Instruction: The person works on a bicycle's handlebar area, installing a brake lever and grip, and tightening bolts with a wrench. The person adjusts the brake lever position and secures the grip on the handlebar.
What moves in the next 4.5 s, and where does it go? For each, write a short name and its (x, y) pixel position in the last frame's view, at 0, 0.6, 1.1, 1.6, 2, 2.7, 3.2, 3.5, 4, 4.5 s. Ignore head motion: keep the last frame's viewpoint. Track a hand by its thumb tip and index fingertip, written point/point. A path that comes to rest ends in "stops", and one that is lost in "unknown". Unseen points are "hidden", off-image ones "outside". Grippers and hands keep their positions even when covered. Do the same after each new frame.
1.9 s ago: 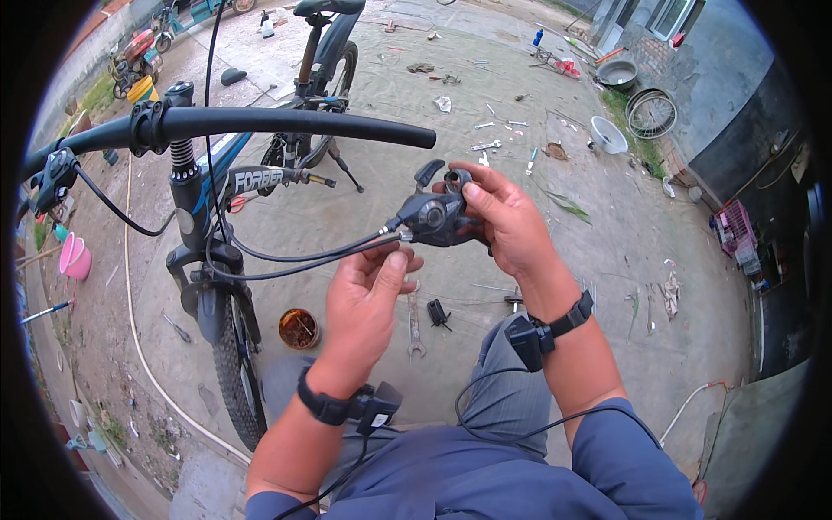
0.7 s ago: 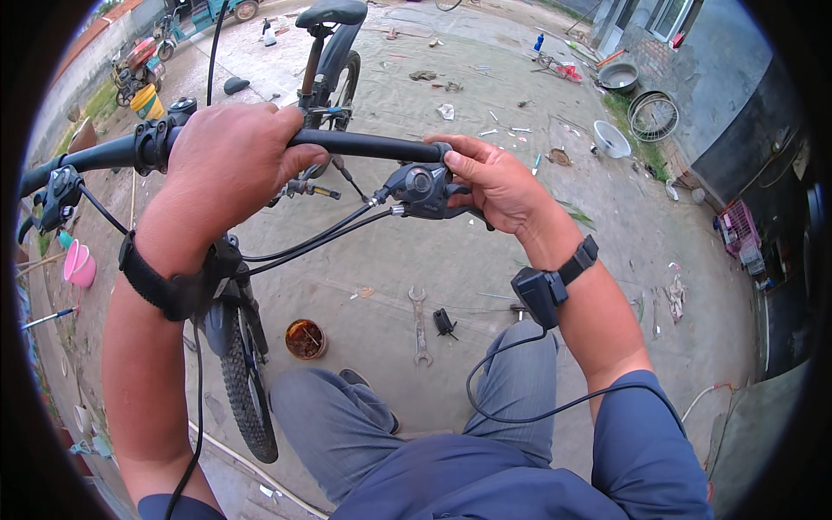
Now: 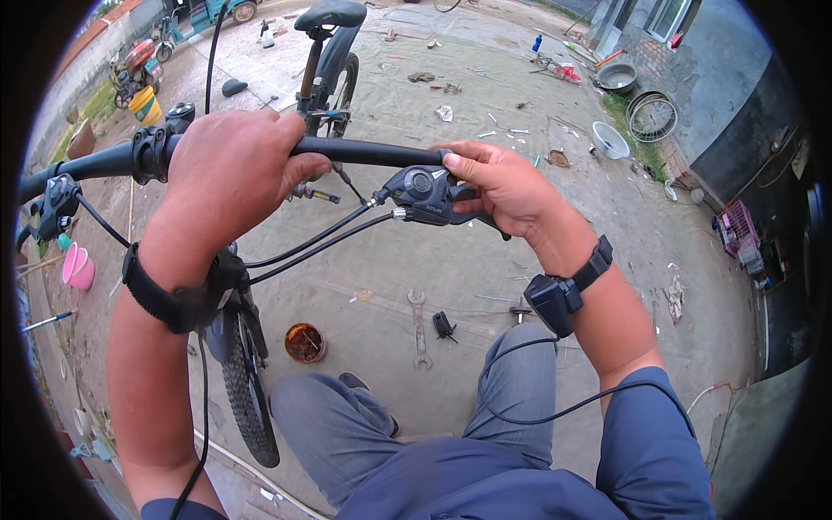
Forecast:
black brake lever and shifter unit: (425, 194) (429, 196) (429, 173) (422, 181) (419, 183) (426, 191) (402, 195) (406, 192) (388, 193) (341, 195)
black and blue bicycle: (254, 214) (254, 218) (254, 218) (255, 219) (253, 217) (257, 219) (254, 219) (244, 206) (237, 206) (246, 204)
left hand: (319, 162)/(275, 149) (322, 165)/(280, 152) (322, 162)/(279, 150) (321, 161)/(280, 149) (322, 162)/(280, 150) (323, 168)/(281, 155) (323, 172)/(283, 158) (246, 172)/(243, 134) (232, 176)/(211, 153) (234, 179)/(212, 155)
right hand: (444, 157)/(429, 153) (425, 241)/(435, 140) (432, 204)/(424, 146) (424, 210)/(432, 141) (419, 208)/(427, 146) (443, 152)/(425, 158) (424, 153)/(404, 159) (430, 157)/(409, 156) (411, 156)/(391, 153) (371, 163)/(359, 150)

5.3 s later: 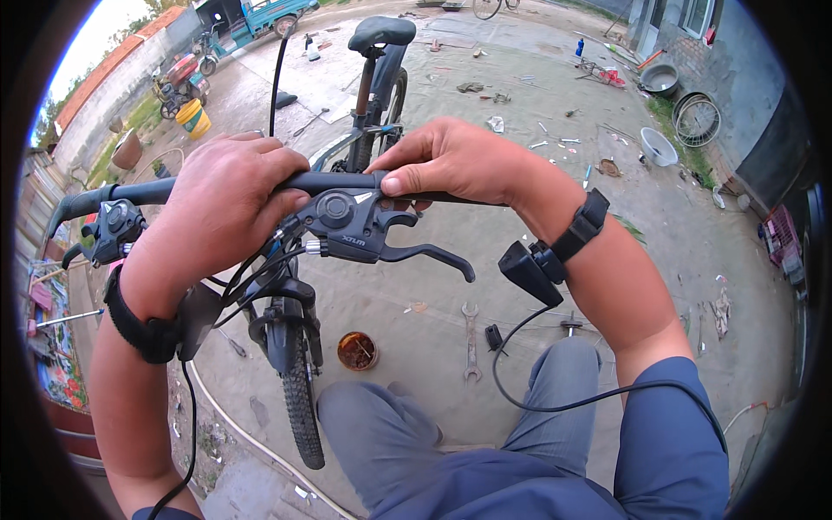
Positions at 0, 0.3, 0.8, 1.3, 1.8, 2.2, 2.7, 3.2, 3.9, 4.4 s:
black brake lever and shifter unit: (346, 224) (332, 222) (320, 230) (357, 236) (316, 234) (325, 231) (350, 234) (329, 231) stops
black and blue bicycle: (296, 234) (289, 237) (292, 213) (299, 206) (292, 205) (295, 200) (298, 200) (299, 191) stops
left hand: (296, 198)/(296, 174) (298, 190)/(291, 172) (332, 292)/(350, 168) (351, 235)/(389, 176) (323, 233)/(353, 172) (331, 223)/(359, 172) (342, 222)/(379, 172) (337, 233)/(369, 173) (328, 231)/(373, 170) (323, 247)/(364, 170)
right hand: (378, 187)/(369, 181) (426, 204)/(418, 189) (426, 207)/(429, 181) (426, 208)/(430, 186) (428, 210)/(433, 186) (429, 207)/(432, 184) (428, 206)/(431, 185) (428, 206)/(429, 186) (428, 207)/(429, 185) (428, 212)/(431, 178)

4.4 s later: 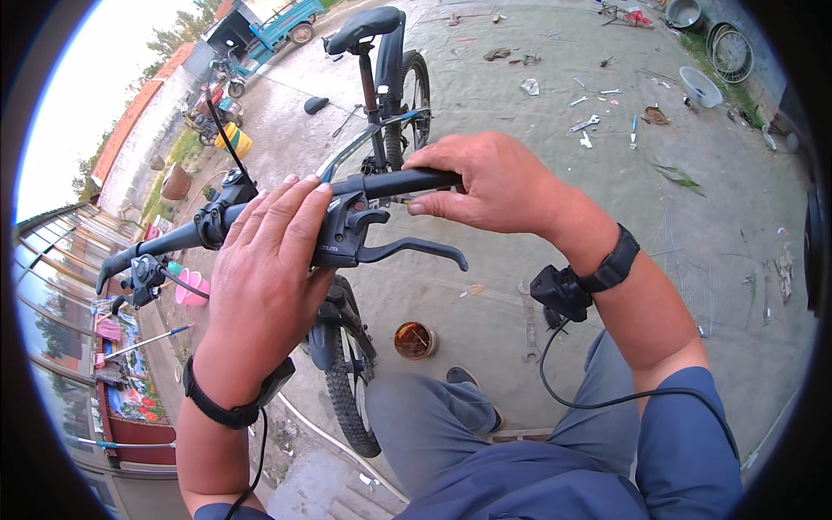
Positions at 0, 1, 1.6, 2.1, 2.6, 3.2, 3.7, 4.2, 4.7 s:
black brake lever and shifter unit: (339, 233) (312, 229) stops
black and blue bicycle: (335, 192) (340, 214) stops
left hand: (314, 263)/(325, 187) (419, 380)/(421, 362) (471, 374)/(470, 362) (485, 403)/(480, 394) (588, 402)/(565, 387) (658, 137)/(641, 139) (642, 56)/(629, 64) (691, 56)/(680, 61) (693, 52)/(686, 58)
right hand: (415, 210)/(419, 170) (666, 188)/(658, 178) (612, 241)/(609, 235) (574, 295)/(578, 296) (723, 335)/(717, 340) (790, 267)/(782, 277) (797, 160)/(793, 172) unknown

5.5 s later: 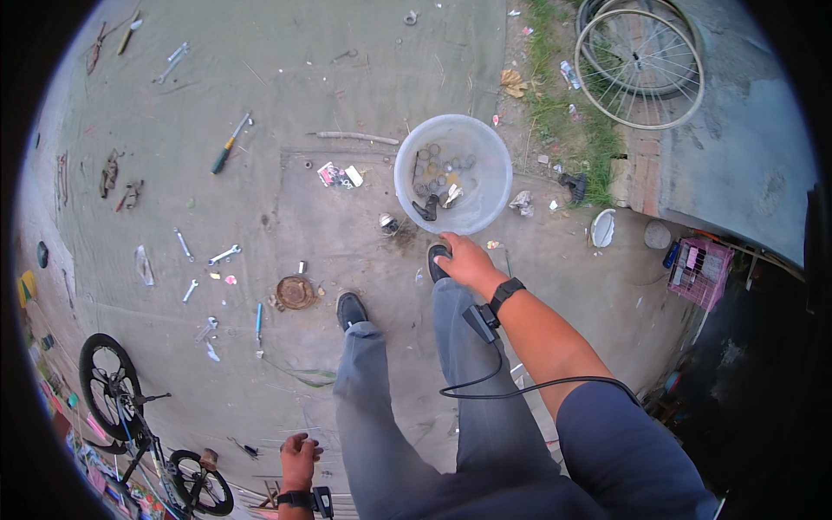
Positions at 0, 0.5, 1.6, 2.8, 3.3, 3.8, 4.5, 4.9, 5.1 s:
black handlebar grip with horn end: (426, 208) (425, 208) outside outside outside outside outside stops
left hand: (309, 441)/(307, 434) (319, 439)/(317, 436) outside/(341, 497) outside outside outside outside/(219, 519) stops
right hand: (438, 260)/(442, 235) (423, 232)/(424, 209) outside outside outside outside outside/(206, 517) stops

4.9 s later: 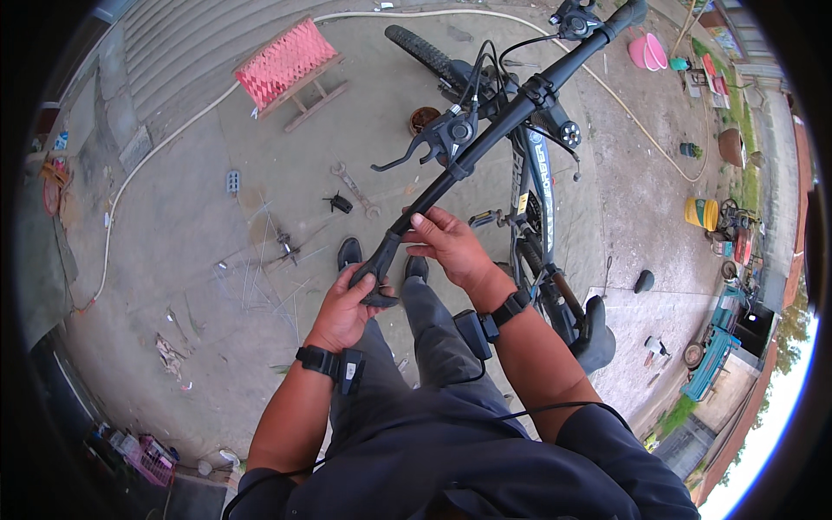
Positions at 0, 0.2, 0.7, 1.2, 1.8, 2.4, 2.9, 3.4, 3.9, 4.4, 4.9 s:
black handlebar grip with horn end: (376, 266) (377, 264) (381, 265) (383, 262) (373, 267) (379, 267) (383, 261) (388, 264) (385, 256) (398, 243) (405, 235)
left hand: (369, 274)/(374, 264) (368, 271)/(372, 260) (366, 264)/(377, 257) (371, 265)/(377, 255) (374, 270)/(368, 260) (360, 290)/(362, 261) (378, 279)/(367, 255) (367, 258)/(384, 249) (376, 256)/(380, 239) (383, 237)/(394, 225) (388, 217)/(400, 211)
right hand: (413, 217)/(403, 213) (414, 216)/(402, 213) (413, 221)/(404, 220) (414, 226)/(406, 225) (556, 89)/(557, 93) (559, 77)/(542, 98) (561, 76)/(542, 98) (563, 77)/(542, 99) (567, 76)/(541, 94) (573, 75)/(546, 92) (576, 74)/(548, 93)

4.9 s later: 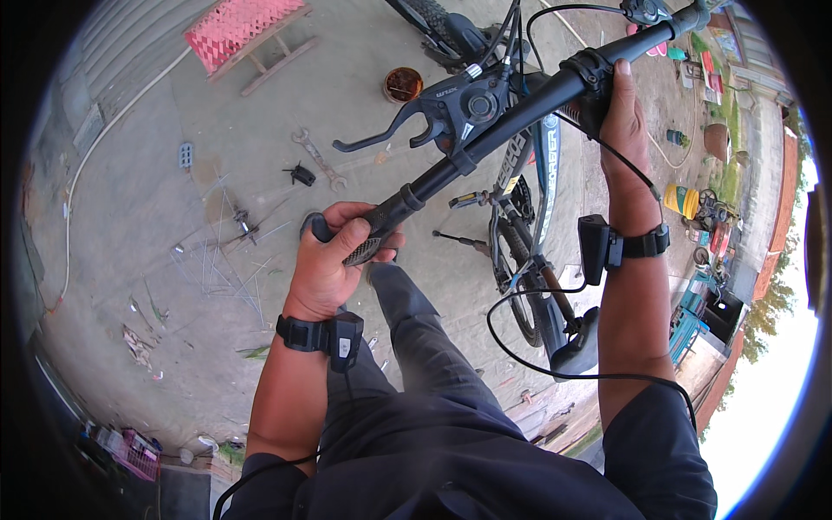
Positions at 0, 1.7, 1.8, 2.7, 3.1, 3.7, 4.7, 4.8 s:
black handlebar grip with horn end: (377, 224) (392, 227) (393, 227) (417, 220) (417, 211) (496, 268) hidden hidden
black and blue bicycle: (526, 169) (536, 178) (537, 179) (534, 175) (532, 168) (535, 162) (551, 181) (551, 181)
left hand: (358, 221)/(373, 207) (332, 175)/(373, 195) (333, 174)/(374, 195) (376, 256)/(376, 232) (376, 249)/(378, 234) (324, 252)/(319, 246) (312, 145)/(315, 134) (310, 145)/(314, 134)
right hand: (622, 60)/(577, 73) (617, 56)/(571, 81) (616, 55)/(569, 81) (617, 52)/(575, 78) (614, 50)/(574, 77) (682, 84)/(647, 83) (699, 152)/(702, 138) (698, 151)/(702, 138)

